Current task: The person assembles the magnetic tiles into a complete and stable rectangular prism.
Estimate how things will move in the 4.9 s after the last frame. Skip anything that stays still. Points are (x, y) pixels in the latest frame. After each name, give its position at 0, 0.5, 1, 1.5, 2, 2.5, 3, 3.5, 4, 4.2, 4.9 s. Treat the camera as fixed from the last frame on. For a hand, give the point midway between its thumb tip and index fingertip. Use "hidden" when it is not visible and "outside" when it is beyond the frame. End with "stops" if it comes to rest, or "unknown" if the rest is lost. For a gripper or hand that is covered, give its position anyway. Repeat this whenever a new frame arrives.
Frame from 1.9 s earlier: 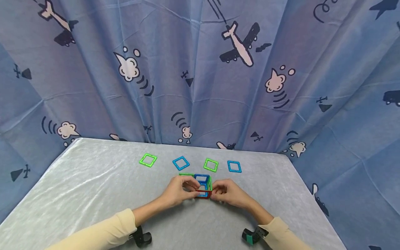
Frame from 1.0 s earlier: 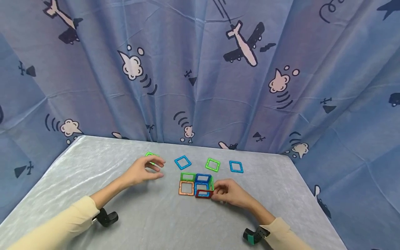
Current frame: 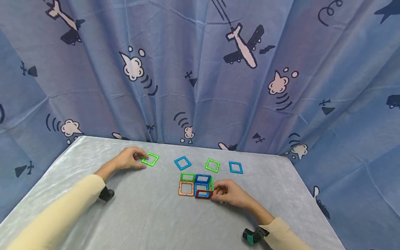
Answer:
green square magnetic tile: (150, 160) (150, 159) (147, 161) (148, 167) (157, 177) (164, 183) (174, 190) (183, 194) (187, 193) stops
left hand: (154, 162) (154, 163) (152, 157) (153, 163) (163, 173) (169, 179) (180, 186) (189, 189) (194, 190) stops

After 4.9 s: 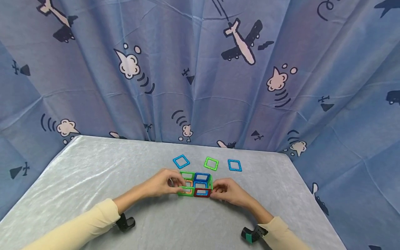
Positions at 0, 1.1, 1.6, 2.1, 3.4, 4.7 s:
blue square magnetic tile: (181, 162) (181, 162) (181, 162) (181, 162) (180, 162) (163, 166)
left hand: (191, 189) (192, 185) (182, 164) (180, 162) (187, 166) (174, 160)

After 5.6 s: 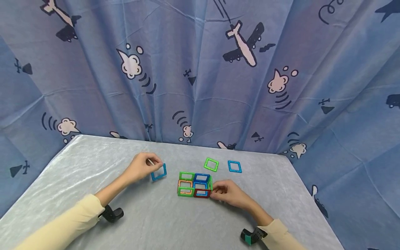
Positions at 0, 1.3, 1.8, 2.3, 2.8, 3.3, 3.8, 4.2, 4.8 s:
blue square magnetic tile: (159, 172) (169, 180) (172, 181) (174, 182) (175, 182) (177, 183) stops
left hand: (169, 164) (178, 173) (180, 174) (182, 175) (183, 175) (184, 175) stops

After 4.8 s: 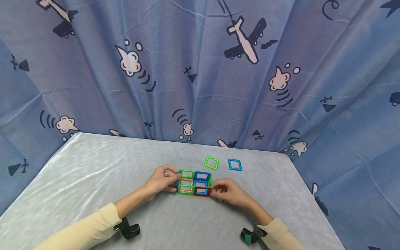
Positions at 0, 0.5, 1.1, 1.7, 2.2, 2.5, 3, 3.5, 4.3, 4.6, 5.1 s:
green square magnetic tile: (212, 162) (212, 162) (212, 162) (212, 162) (211, 163) (211, 164) (211, 165) (214, 165) (217, 168) (213, 171) (206, 176)
right hand: (216, 193) (217, 193) (222, 178) (218, 169) (217, 169) (217, 169) (218, 170) (220, 170) (225, 175) (221, 177) (213, 182)

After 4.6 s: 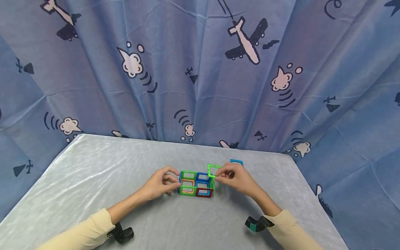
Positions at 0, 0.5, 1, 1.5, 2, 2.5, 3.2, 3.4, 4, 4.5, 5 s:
green square magnetic tile: (215, 172) (207, 177) (205, 181) stops
blue square magnetic tile: (237, 163) (237, 163) (237, 163) (237, 163) (237, 163) (237, 163) (237, 165) (237, 165) (238, 166) (232, 166) (220, 165)
right hand: (222, 178) (215, 183) (212, 187) (217, 184) (232, 178) (242, 173) (245, 169) (245, 170) (244, 171) (239, 171) (227, 171)

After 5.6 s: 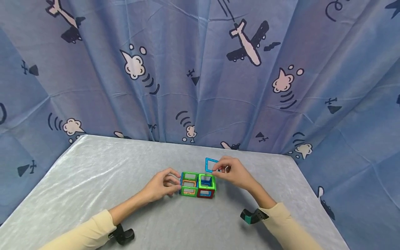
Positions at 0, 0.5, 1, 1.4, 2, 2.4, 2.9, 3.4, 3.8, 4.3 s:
blue square magnetic tile: (212, 165) (199, 171) (192, 176) (190, 180) stops
left hand: (187, 182) (188, 182) (187, 181) (187, 182) (188, 182) (187, 178) (195, 178) stops
right hand: (219, 172) (206, 179) (198, 183) (196, 186) (197, 184) (212, 178) (218, 180) stops

